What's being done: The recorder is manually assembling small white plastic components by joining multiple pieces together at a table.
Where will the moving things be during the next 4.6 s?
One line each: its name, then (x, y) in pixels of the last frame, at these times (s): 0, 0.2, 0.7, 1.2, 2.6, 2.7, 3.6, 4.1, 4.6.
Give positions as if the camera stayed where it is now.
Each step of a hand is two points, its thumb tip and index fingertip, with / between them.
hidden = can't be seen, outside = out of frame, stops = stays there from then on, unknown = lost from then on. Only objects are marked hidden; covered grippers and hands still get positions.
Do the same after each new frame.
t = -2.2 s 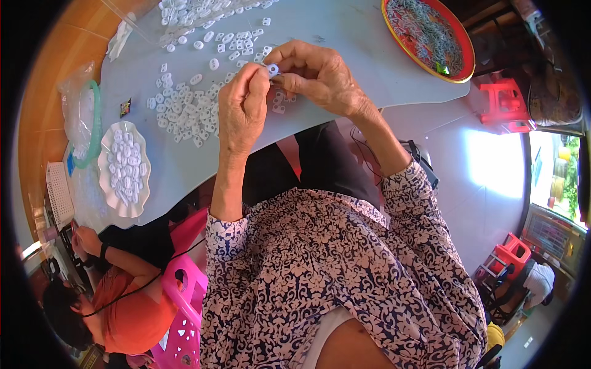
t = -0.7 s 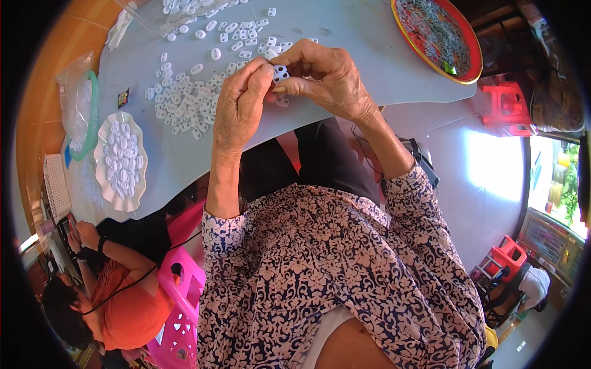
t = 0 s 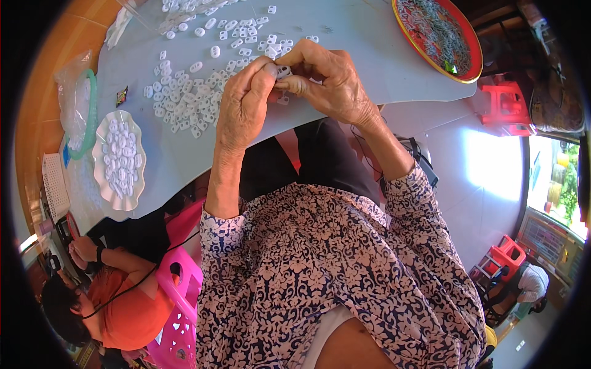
small white plastic base piece: (223, 36) (223, 36) (223, 36) (223, 36) (223, 36) (223, 36) (223, 36) (223, 36) (222, 50)
left hand: (272, 63)/(277, 80) (272, 62)/(280, 79) (262, 58)/(271, 73) (345, 113)/(346, 113) (284, 95)/(292, 97) (283, 96)/(290, 96) (291, 102)/(292, 102) (304, 101)/(307, 98) (304, 113)/(307, 109)
right hand: (278, 82)/(288, 71) (280, 81)/(292, 72) (287, 64)/(281, 63) outside (426, 21)/(426, 18) (424, 24)/(425, 19) outside (248, 27)/(242, 21) (232, 48)/(227, 44)

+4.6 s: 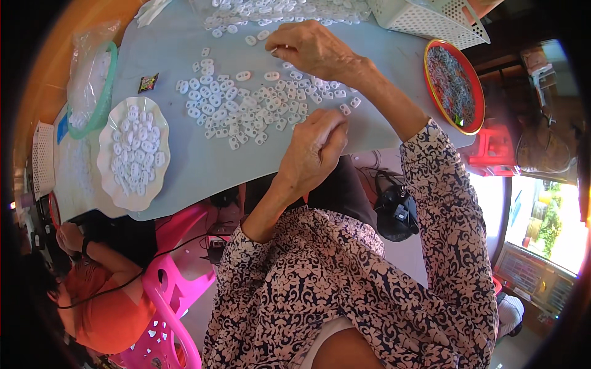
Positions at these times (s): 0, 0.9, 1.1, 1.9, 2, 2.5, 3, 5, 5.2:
small white plastic base piece: (274, 52) (276, 49) (293, 59) (318, 96) (320, 104) (336, 122) (338, 119) (335, 110) (335, 110)
left hand: (342, 128)/(342, 125) (339, 131)/(342, 131) (305, 103)/(313, 107) (309, 100)/(309, 97) (310, 106)/(312, 101) (329, 124)/(327, 124) (331, 123)/(329, 120) (325, 111)/(323, 113) (326, 111)/(324, 111)
right hand: (276, 51)/(272, 46) (282, 51)/(284, 50) (302, 57)/(296, 60) (319, 94)/(315, 92) (320, 85)/(317, 82) (349, 47)/(345, 47) (330, 62)/(331, 62) (335, 105)/(332, 89) (336, 105)/(330, 100)

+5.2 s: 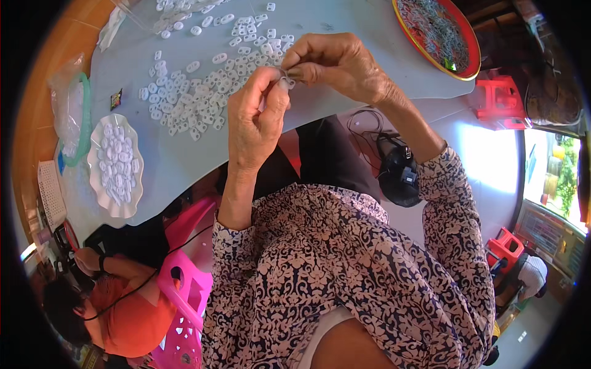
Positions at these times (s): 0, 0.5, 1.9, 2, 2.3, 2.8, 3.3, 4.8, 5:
small white plastic base piece: (285, 80) (282, 80) (278, 72) (275, 72) (270, 66) (278, 66) (280, 64) (286, 54) (283, 61)
white oval plastic cover: (219, 58) (219, 58) (219, 58) (219, 58) (219, 58) (219, 54) (252, 42) (283, 38) (283, 41)
left hand: (284, 83)/(285, 83) (283, 81)/(285, 81) (274, 74)/(278, 75) (273, 73)/(276, 73) (261, 70)/(267, 69) (216, 61)/(215, 50) (239, 53)/(235, 43) (269, 50)/(269, 44) (261, 43)/(263, 41)
right hand: (293, 74)/(288, 69) (281, 69)/(289, 72) (281, 65)/(284, 67) (277, 62)/(280, 64) (275, 62)/(277, 67) (283, 71)/(283, 69) (287, 65)/(284, 64) (294, 52)/(290, 49) (291, 60)/(286, 50)

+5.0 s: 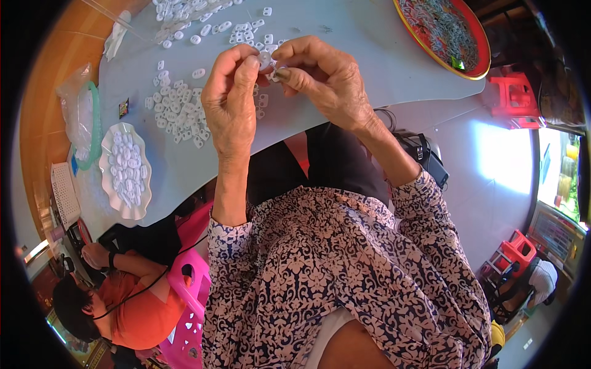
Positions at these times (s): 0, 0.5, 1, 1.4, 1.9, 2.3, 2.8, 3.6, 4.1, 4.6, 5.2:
white oval plastic cover: (264, 60) (273, 61) (277, 63) (276, 64) (278, 61) (276, 67) (281, 70) (280, 73) (282, 76) (279, 72) (277, 73)
left hand: (251, 58)/(255, 54) (261, 59)/(264, 56) (264, 60)/(267, 65) (266, 60)/(270, 68) (269, 60)/(271, 71) (265, 63)/(268, 72) (266, 63)/(268, 77) (266, 66)/(272, 82) (266, 69)/(270, 84) (266, 68)/(271, 79) (257, 81)/(266, 91)
right hand: (283, 72)/(278, 61) (286, 73)/(281, 54) (288, 70)/(280, 54) (291, 73)/(282, 53) (291, 73)/(286, 51) (282, 79)/(275, 57) (280, 81)/(281, 62) (278, 86)/(287, 71) (278, 86)/(289, 71) (284, 77)/(280, 66) (286, 74)/(284, 71)

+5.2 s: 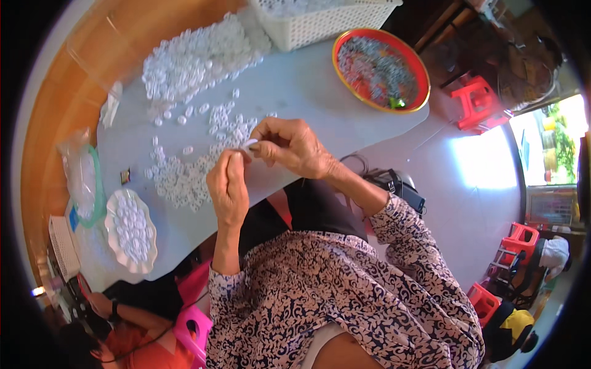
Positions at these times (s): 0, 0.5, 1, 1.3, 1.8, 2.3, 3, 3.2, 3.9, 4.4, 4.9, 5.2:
small white plastic base piece: hidden hidden hidden (217, 120) (213, 125) (229, 141) (230, 148) (227, 150) (235, 152) (240, 153) (241, 156) (241, 158)
left hand: (234, 153)/(243, 160) (241, 169)/(245, 178) (256, 176)/(257, 180) (254, 178)/(259, 179) (231, 170)/(239, 168) (227, 148)/(226, 142) (219, 151)/(234, 147) (221, 152)/(241, 158) (231, 154)/(247, 164) (239, 156)/(250, 163) stops
right hand: (257, 145)/(255, 142) (252, 25)/(252, 21) (201, 116)/(200, 114) (220, 114)/(219, 112) (218, 126)/(221, 123) (237, 138)/(236, 140) (234, 142)/(235, 143) (233, 145)/(234, 148) (242, 149)/(234, 143) (275, 86)/(272, 85) (263, 99)/(262, 96) (265, 95)/(269, 93)

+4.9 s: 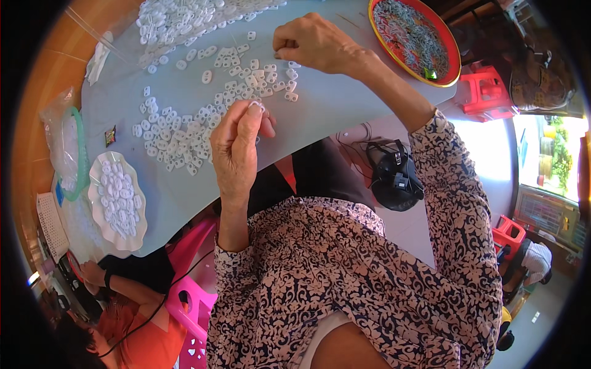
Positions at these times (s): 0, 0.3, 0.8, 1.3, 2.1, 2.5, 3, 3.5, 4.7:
right hand: (282, 49)/(280, 47) (283, 46)/(287, 45) (286, 34)/(285, 28) (306, 50)/(304, 46) (338, 71)/(339, 62) (345, 85)/(345, 82) (342, 63)/(344, 64) (333, 79)/(335, 73) (327, 73)/(328, 69)

